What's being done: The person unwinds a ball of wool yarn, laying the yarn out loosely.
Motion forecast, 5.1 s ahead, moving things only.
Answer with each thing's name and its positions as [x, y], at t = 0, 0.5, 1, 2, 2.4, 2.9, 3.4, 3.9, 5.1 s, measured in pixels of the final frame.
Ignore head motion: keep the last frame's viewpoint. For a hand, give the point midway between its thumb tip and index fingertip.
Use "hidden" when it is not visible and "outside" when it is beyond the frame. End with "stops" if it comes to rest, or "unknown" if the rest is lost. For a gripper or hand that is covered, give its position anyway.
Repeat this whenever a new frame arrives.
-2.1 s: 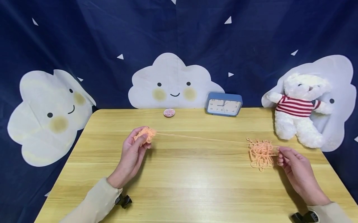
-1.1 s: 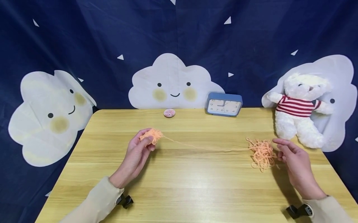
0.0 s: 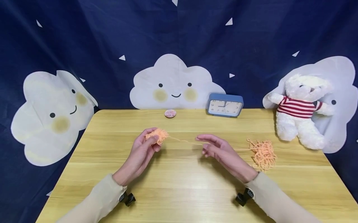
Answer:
right hand: [200, 143] [187, 145] [205, 143] [244, 140] [262, 142] [284, 143] [292, 144] [283, 149] [230, 145]

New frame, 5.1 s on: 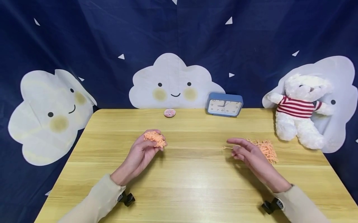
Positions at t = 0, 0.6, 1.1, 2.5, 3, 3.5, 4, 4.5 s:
left hand: [157, 139] [156, 138] [154, 135] [151, 134] [151, 133] [151, 133] [153, 133] [157, 133]
right hand: [230, 145] [209, 160] [231, 152] [272, 146] [287, 143] [285, 147] [278, 144] [236, 140]

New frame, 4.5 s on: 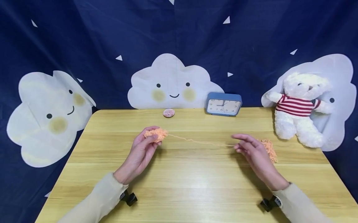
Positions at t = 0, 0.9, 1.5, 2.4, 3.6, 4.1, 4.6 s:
right hand: [235, 140] [213, 145] [233, 140] [264, 137] [290, 144] [279, 145] [266, 141]

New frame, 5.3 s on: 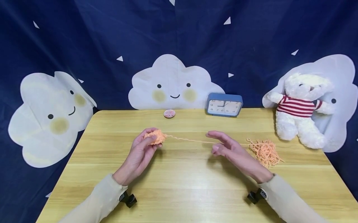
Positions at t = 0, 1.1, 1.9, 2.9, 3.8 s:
right hand: [211, 140] [209, 143] [238, 137] [279, 136] [292, 144]

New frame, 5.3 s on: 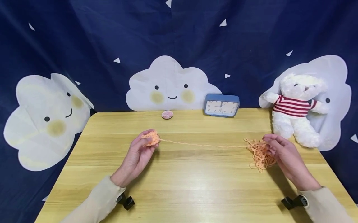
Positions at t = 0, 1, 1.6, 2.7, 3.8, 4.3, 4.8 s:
right hand: [267, 139] [213, 145] [204, 149] [251, 141] [286, 144] [274, 147] [268, 142]

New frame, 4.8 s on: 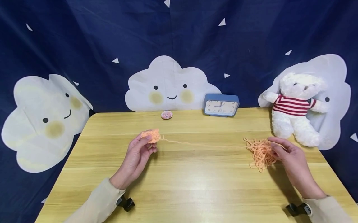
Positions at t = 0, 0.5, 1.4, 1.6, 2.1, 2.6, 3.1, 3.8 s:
right hand: [268, 142] [239, 143] [196, 148] [194, 150] [204, 150] [225, 144] [248, 142] [285, 140]

